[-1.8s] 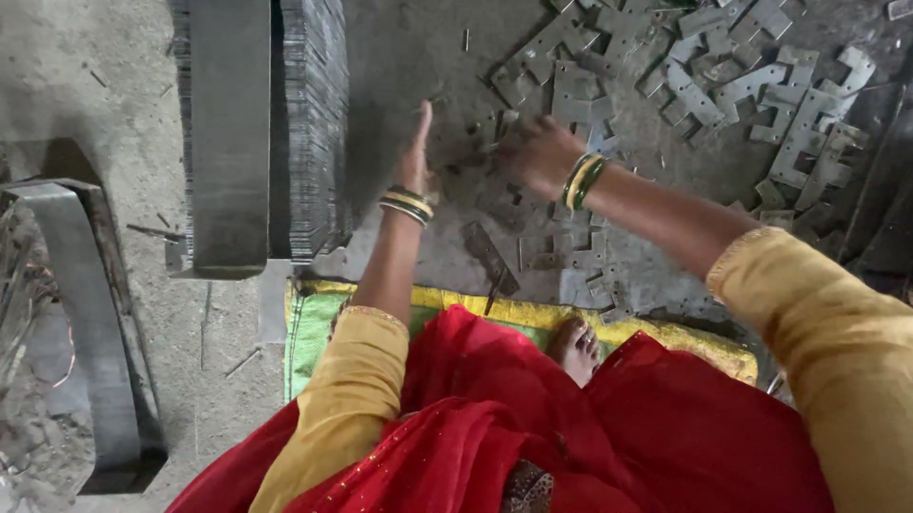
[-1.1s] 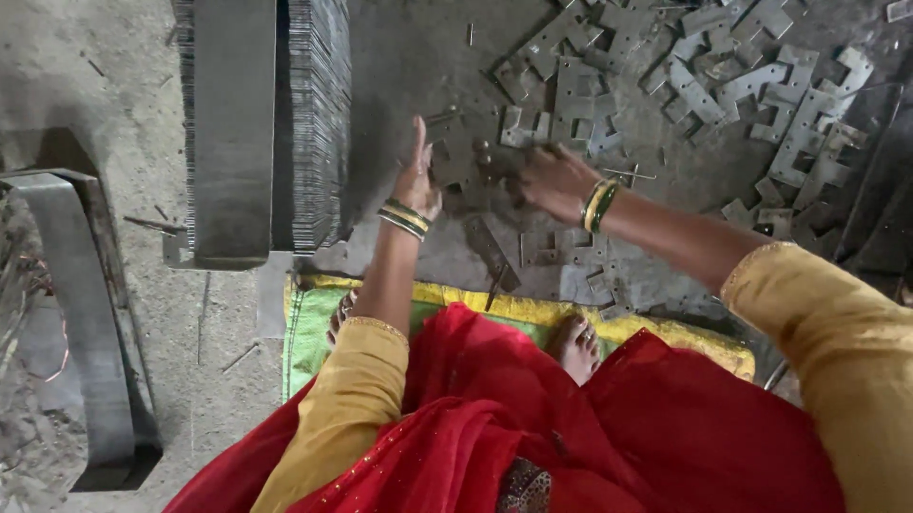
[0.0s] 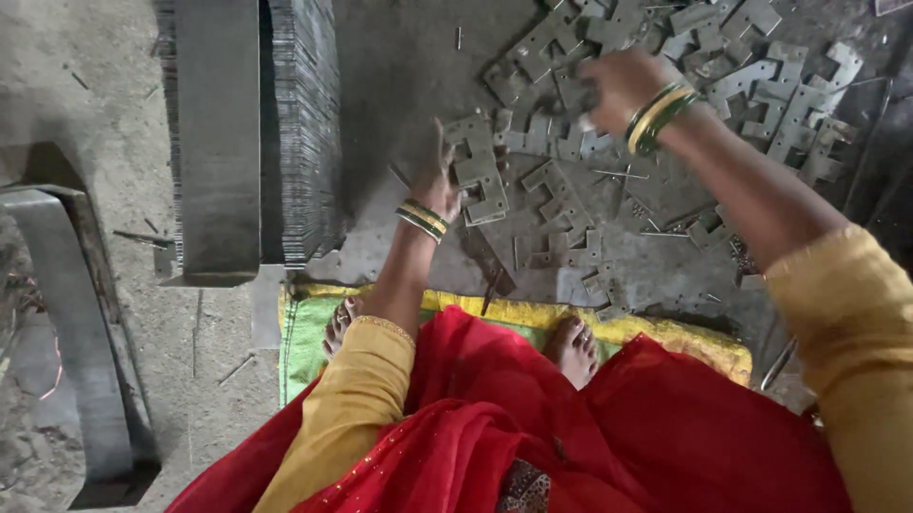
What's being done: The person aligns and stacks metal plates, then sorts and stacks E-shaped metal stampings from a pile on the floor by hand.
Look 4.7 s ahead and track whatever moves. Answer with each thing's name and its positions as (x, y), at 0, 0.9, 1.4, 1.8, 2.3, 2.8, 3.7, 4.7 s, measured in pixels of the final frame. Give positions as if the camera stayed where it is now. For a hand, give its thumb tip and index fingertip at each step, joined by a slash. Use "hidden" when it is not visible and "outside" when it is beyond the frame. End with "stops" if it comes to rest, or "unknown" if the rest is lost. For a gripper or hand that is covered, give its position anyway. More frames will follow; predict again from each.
grey E-shaped metal stamping: (525, 57) (525, 57) (525, 57) (525, 57) (525, 57) (511, 104) hidden hidden
left hand: (428, 127)/(459, 136) (406, 120)/(452, 133) (430, 130)/(477, 128) (426, 134)/(454, 136) (428, 116)/(455, 121) (414, 113)/(481, 123) (419, 117)/(468, 117) (442, 123)/(473, 129)
right hand: (588, 107)/(581, 85) (546, 106)/(579, 65) (592, 143)/(588, 117) (599, 68)/(635, 34) (563, 99)/(543, 78) (565, 93)/(544, 87) (570, 94)/(557, 73) (597, 55)/(605, 21)

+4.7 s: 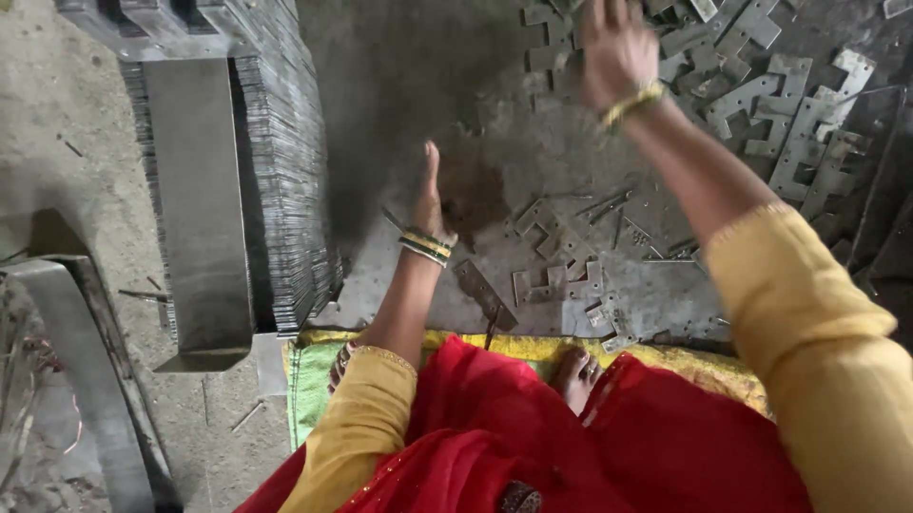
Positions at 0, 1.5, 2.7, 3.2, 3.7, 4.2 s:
stack of E-shaped metal stampings: (471, 188) (463, 195) (481, 202) (499, 193) (509, 191) (513, 190)
shiny E-shaped metal stamping: hidden hidden (697, 3) (520, 183) hidden hidden
left hand: (426, 147)/(462, 147) (429, 179)/(451, 171) (454, 179)/(469, 176) (472, 158)/(501, 156) (496, 175)/(508, 174) (494, 180)/(503, 175)
right hand: (586, 57)/(590, 22) (536, 95)/(564, 48) (669, 54)/(699, 25) (639, 145)/(650, 98) (650, 171)/(667, 113) (634, 181)/(680, 121)

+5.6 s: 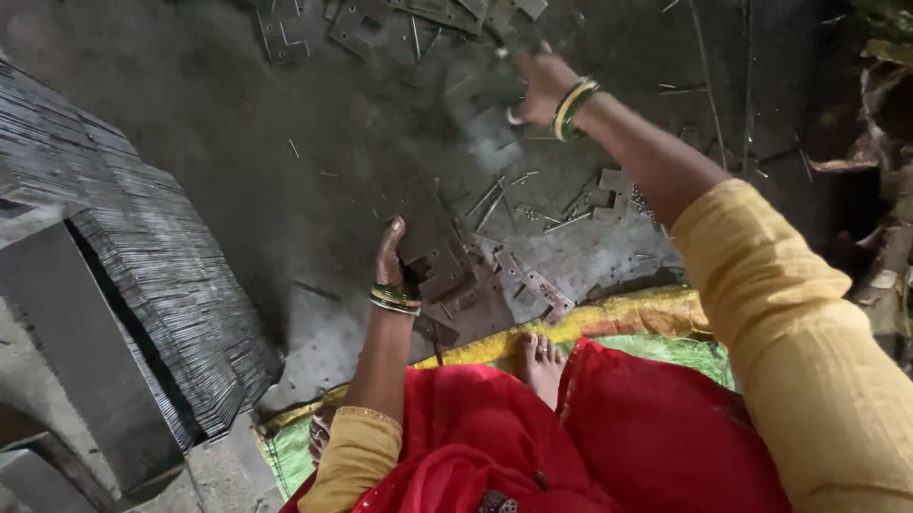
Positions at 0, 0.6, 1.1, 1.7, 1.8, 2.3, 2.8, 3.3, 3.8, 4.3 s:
stack of E-shaped metal stampings: (431, 239) (428, 237) (420, 227) (390, 215) (392, 212) (392, 227) (406, 223) (418, 226) (419, 227) (431, 239)
notched grey metal stamping: hidden hidden hidden (500, 80) (500, 80) (500, 80) (500, 80) (528, 115) hidden hidden
left hand: (398, 222)/(412, 216) (403, 226)/(412, 220) (399, 229)/(409, 224) (370, 228)/(385, 218) (377, 227)/(387, 219) (347, 230)/(382, 210) (371, 227)/(392, 215) (374, 227)/(402, 212) (384, 229)/(412, 216) (391, 246)/(415, 235)
right hand: (527, 101)/(518, 43) (527, 139)/(517, 107) (472, 105)/(453, 65) (438, 187)/(422, 153) (439, 187)/(426, 154) (454, 161)/(436, 135) (454, 152)/(453, 129) (560, 106)/(515, 70) (509, 141)/(496, 139) (586, 76)/(570, 20)

